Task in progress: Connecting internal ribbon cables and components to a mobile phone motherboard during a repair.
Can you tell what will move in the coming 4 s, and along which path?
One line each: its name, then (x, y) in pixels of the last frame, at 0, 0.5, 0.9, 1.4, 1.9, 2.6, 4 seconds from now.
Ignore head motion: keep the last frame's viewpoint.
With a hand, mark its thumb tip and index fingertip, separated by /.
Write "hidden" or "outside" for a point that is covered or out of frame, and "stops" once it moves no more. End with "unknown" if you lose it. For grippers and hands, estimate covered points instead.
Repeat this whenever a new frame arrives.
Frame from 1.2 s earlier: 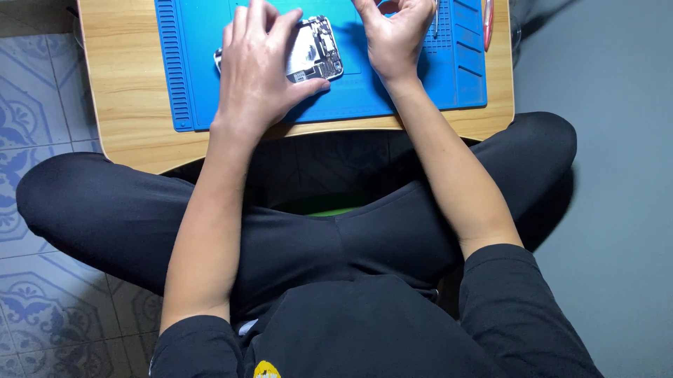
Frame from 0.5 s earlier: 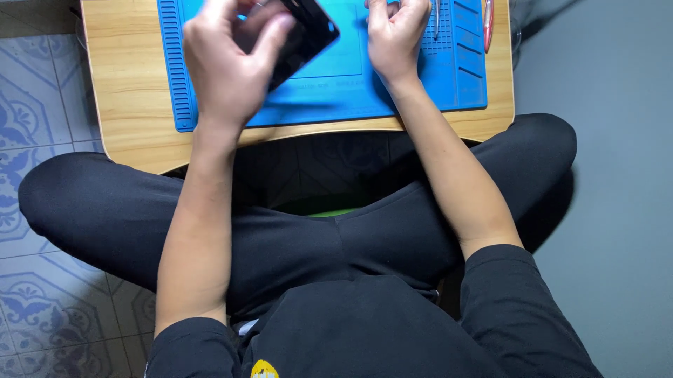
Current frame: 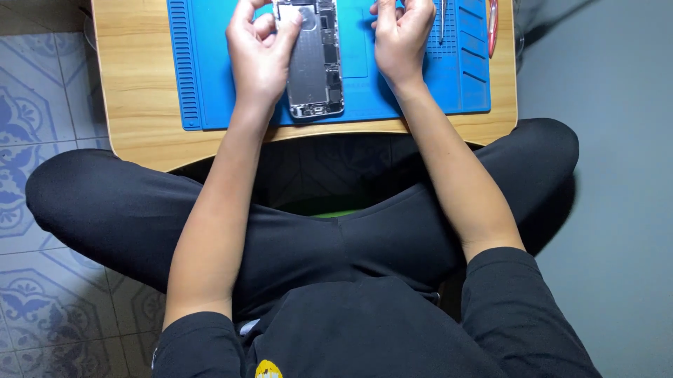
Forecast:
left hand: (299, 17)/(283, 0) (305, 28)/(289, 13) (293, 32)/(291, 24) (291, 41)/(289, 33) (297, 49)/(291, 15) (309, 44)/(297, 19) (316, 47)/(305, 16)
right hand: outside/(375, 8) outside/(374, 9) outside/(372, 11) outside/(371, 6) outside outside (319, 12)/(309, 10)

